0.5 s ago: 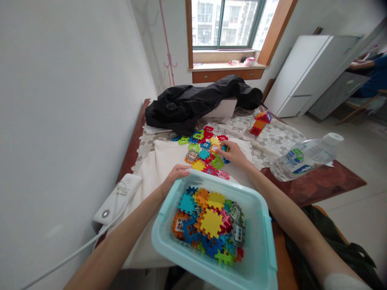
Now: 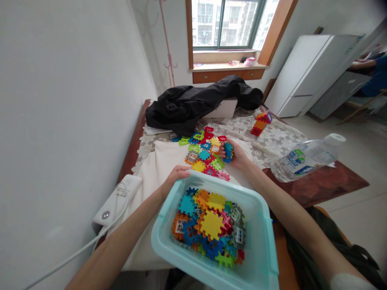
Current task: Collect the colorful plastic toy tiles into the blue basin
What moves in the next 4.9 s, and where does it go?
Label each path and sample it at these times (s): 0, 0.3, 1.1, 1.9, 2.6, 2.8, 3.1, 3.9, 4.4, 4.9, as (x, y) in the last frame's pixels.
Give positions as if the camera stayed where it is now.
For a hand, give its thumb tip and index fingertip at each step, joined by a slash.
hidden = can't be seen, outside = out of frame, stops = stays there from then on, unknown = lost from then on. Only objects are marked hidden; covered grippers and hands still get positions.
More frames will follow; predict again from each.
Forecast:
bunch of teal and blue toy tiles: (228, 151) (232, 151) (213, 205) stops
bunch of red and green toy tiles: (216, 164) (216, 164) (215, 156) (215, 157) (222, 147) (224, 147) (229, 149) (206, 220) stops
bunch of yellow, blue and red toy tiles: hidden hidden (230, 179) (230, 179) (230, 179) (230, 179) (230, 179) (230, 179) (223, 176) (219, 175)
right hand: (224, 137)/(225, 144) (241, 135)/(227, 147) (210, 160)/(209, 150) (209, 162)/(207, 151) (221, 145)/(218, 145) (222, 143)/(220, 144) (224, 140)/(224, 142) (237, 184)/(229, 172) (227, 188)/(216, 178) (221, 184)/(215, 177)

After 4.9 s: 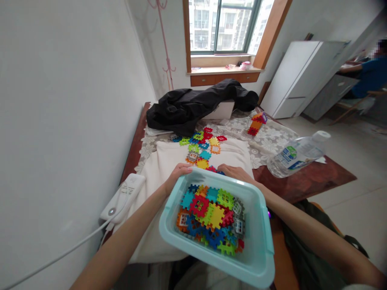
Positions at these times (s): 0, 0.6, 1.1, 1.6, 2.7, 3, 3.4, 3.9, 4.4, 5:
light blue plastic basin: (216, 223) (217, 223) (217, 224) (216, 220) (206, 228) stops
bunch of yellow, blue and red toy tiles: (219, 172) (218, 171) (222, 170) (210, 158) (217, 157) (216, 157) (206, 162) (207, 161) (206, 163) (211, 170)
left hand: (195, 170)/(195, 176) (195, 170)/(196, 177) (194, 170)/(195, 175) (194, 170)/(196, 176) (191, 179)/(196, 185) stops
right hand: (221, 181)/(216, 174) (220, 181)/(215, 174) (220, 174)/(216, 165) (205, 155)/(205, 152) (215, 165)/(213, 159) (213, 166)/(212, 161) (202, 170)/(203, 165) (203, 168)/(204, 164) (203, 170)/(204, 165) (209, 181)/(208, 173)

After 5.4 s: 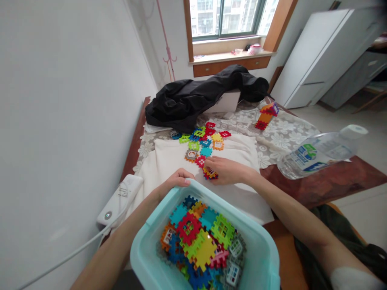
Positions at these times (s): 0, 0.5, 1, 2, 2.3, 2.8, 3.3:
bunch of yellow, blue and red toy tiles: (210, 172) (214, 170) (214, 171) (213, 162) (213, 172) (213, 175) (213, 165)
right hand: (211, 180)/(209, 174) (214, 179)/(212, 172) (213, 179)/(210, 173) (212, 170)/(211, 165) (213, 181)/(209, 173) (216, 183)/(211, 176) (214, 176)/(211, 168)

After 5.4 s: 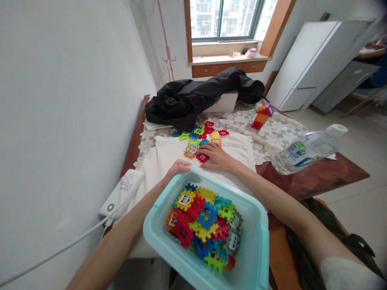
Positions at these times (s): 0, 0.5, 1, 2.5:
right hand: (201, 164)/(197, 154) (204, 161)/(197, 151) (205, 166)/(201, 145) (206, 162)/(199, 148)

